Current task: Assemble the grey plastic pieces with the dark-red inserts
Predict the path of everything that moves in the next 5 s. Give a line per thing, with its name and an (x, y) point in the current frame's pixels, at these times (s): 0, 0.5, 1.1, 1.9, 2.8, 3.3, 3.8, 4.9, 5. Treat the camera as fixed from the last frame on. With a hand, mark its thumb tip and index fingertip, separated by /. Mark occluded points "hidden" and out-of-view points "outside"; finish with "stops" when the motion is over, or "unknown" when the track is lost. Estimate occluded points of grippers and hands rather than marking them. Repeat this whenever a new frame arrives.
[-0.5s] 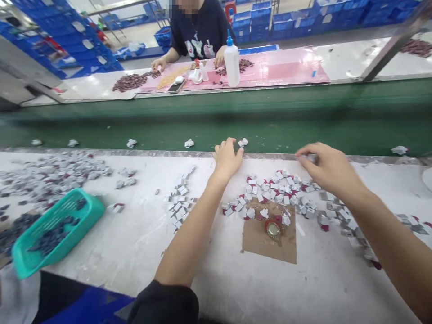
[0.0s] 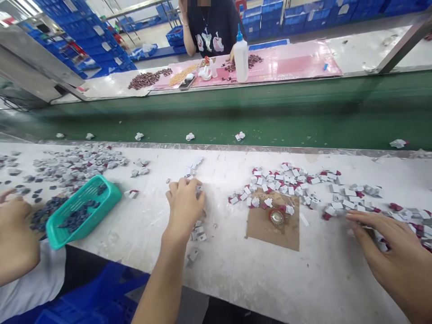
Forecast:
grey piece with dark-red insert: (354, 221) (319, 237) (321, 232) (286, 219) (290, 218) (311, 211) (314, 212) (253, 136) (253, 136)
small grey plastic piece: hidden (235, 197) (238, 217) (251, 215) (252, 220) (299, 209) (308, 209) (249, 138) (249, 138)
left hand: (199, 191)/(203, 186) (233, 194)/(230, 195) (234, 218)/(232, 217) (250, 217)/(249, 212) (250, 222)/(249, 220) (291, 211)/(294, 203) (295, 220)/(295, 217) (216, 167)/(213, 160) (200, 171)/(197, 167)
right hand: (354, 225)/(347, 220) (317, 237)/(308, 233) (325, 236)/(317, 232) (294, 224)/(284, 221) (296, 220)/(290, 215) (307, 211)/(305, 204) (298, 215)/(292, 212) unknown

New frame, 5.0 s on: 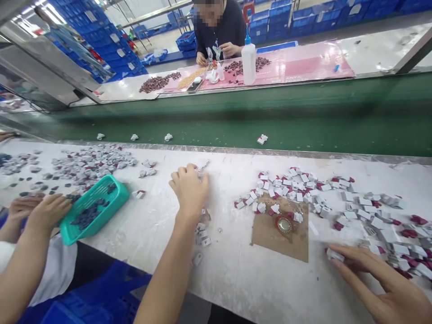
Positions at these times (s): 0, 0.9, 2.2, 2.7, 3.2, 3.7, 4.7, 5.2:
grey piece with dark-red insert: hidden (313, 233) (320, 224) (315, 226) (300, 162) (284, 138) (236, 144) (236, 144)
small grey plastic piece: hidden (252, 206) (308, 225) (311, 225) (297, 163) (276, 157) (233, 145) (233, 145)
grey piece with dark-red insert: (355, 144) (355, 144) (355, 144) (355, 144) (355, 144) (326, 152) (339, 252) (323, 238)
small grey plastic piece: hidden hidden hidden hidden hidden hidden (207, 197) (249, 228)
left hand: (206, 173)/(203, 169) (253, 208)/(249, 200) (301, 221)/(302, 216) (300, 223)/(305, 220) (290, 163)/(294, 161) (278, 143)/(280, 138) (211, 196)/(209, 192) (243, 226)/(245, 219)

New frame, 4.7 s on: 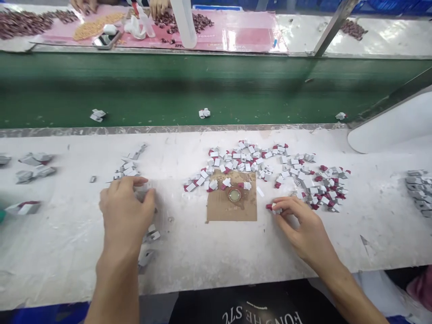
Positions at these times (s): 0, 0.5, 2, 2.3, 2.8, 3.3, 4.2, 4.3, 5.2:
grey piece with dark-red insert: (273, 208) (257, 200) (241, 198) (245, 196) (251, 135) (222, 108) (178, 110) stops
small grey plastic piece: (140, 191) (193, 212) (231, 194) (237, 194) (246, 137) (218, 110) (174, 112) stops
grey piece with dark-red insert: (341, 116) (341, 116) (341, 116) (341, 116) (341, 116) (272, 134) (247, 203) (237, 203) (243, 190)
small grey plastic piece: hidden hidden hidden hidden hidden hidden (185, 201) (187, 205) (226, 189)
left hand: (152, 189)/(149, 185) (194, 211)/(197, 203) (240, 196)/(241, 194) (245, 198)/(248, 196) (246, 141)/(249, 138) (221, 124)/(221, 117) (186, 205)/(187, 202) (190, 207)/(193, 203) (244, 190)/(247, 186)
right hand: (278, 211)/(272, 213) (267, 205)/(259, 203) (250, 200)/(243, 194) (252, 200)/(244, 198) (271, 138)/(263, 126) (266, 135)/(271, 138) (258, 207)/(251, 201) (251, 205)/(240, 201) (254, 189)/(251, 183)

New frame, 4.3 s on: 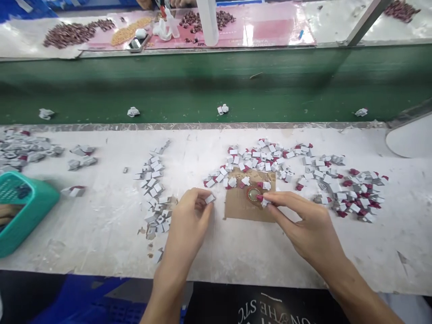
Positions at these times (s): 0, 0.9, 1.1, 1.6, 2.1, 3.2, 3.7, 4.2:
grey piece with dark-red insert: (263, 201) (276, 188) (276, 189) (275, 175) (270, 108) (167, 109) stops
small grey plastic piece: (210, 199) (259, 186) (259, 186) (262, 174) (261, 114) (163, 110) stops
grey piece with dark-red insert: (361, 112) (361, 112) (361, 112) (361, 112) (314, 110) (303, 212) (281, 202) (270, 197)
small grey plastic piece: hidden hidden hidden hidden hidden (167, 216) (177, 196) (208, 205)
left hand: (209, 202)/(211, 198) (268, 188)/(270, 185) (269, 189)/(271, 185) (270, 176)/(277, 176) (269, 112)/(268, 110) (173, 212)/(170, 200) (182, 192)/(181, 197) (208, 210)/(207, 206)
right hand: (272, 205)/(261, 200) (278, 188)/(275, 182) (277, 189)/(273, 182) (278, 176)/(267, 169) (311, 113)/(303, 110) (304, 219)/(299, 209) (286, 207)/(280, 196) (273, 200)/(264, 192)

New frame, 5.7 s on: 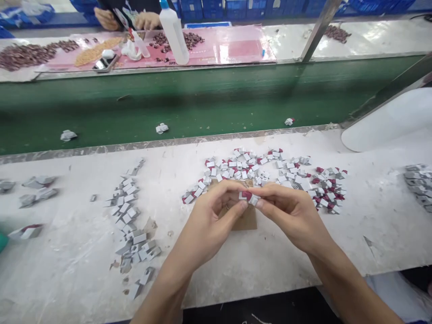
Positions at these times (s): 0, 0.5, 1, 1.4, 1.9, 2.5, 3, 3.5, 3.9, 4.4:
grey piece with dark-red insert: (251, 198) (250, 122) (231, 122) stops
small grey plastic piece: (242, 195) (246, 123) (228, 124) stops
grey piece with dark-red insert: (290, 121) (277, 122) (271, 199) (270, 219) (263, 215) (232, 215) (240, 211) (250, 212) (251, 185) (246, 123)
small grey plastic piece: hidden hidden hidden (117, 206) (179, 207) (188, 224) (223, 209) (241, 207) (243, 185) (243, 126)
grey piece with dark-red insert: hidden hidden (330, 117) (330, 117) (330, 117) (330, 117) (330, 117) (330, 117) (330, 117) (276, 122)
left hand: (247, 200)/(251, 195) (253, 120)/(247, 119) (218, 159)/(219, 151) (128, 204)/(130, 200) (185, 201)/(188, 200) (195, 223)/(200, 217) (236, 207)/(239, 201) (250, 206)/(251, 201) (245, 186)/(247, 188) (249, 122)/(242, 121)
right hand: (253, 201)/(243, 194) (277, 124)/(269, 117) (271, 204)/(264, 196) (275, 224)/(271, 217) (270, 216)/(266, 209) (245, 211)/(235, 208) (251, 203)/(246, 196) (253, 206)/(248, 199) (253, 180)/(245, 173) (275, 125)/(272, 126)

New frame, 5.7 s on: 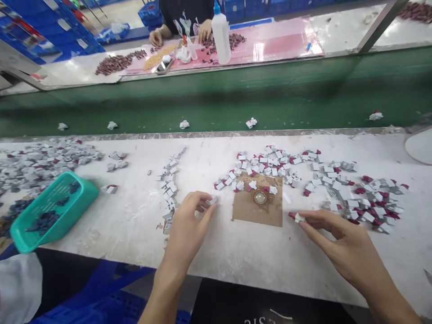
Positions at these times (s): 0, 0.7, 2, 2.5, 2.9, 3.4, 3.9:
grey piece with dark-red insert: (296, 217) (265, 198) (303, 171) (286, 117) (286, 119) (266, 116) (266, 116)
small grey plastic piece: (213, 201) (226, 203) (286, 173) (276, 150) (269, 134) (261, 117) (261, 117)
grey piece with dark-red insert: (375, 116) (375, 116) (375, 116) (310, 115) (312, 139) (309, 220) (290, 200)
left hand: (212, 203)/(212, 202) (226, 206)/(228, 203) (290, 180)/(294, 180) (283, 120)/(281, 119) (282, 117)/(278, 115) (186, 187)/(182, 185) (175, 187)/(175, 188)
right hand: (300, 221)/(297, 217) (272, 203)/(264, 203) (291, 182)/(291, 178) (306, 120)/(302, 111) (307, 140)/(308, 141) (311, 229)/(306, 220) (292, 201)/(288, 199)

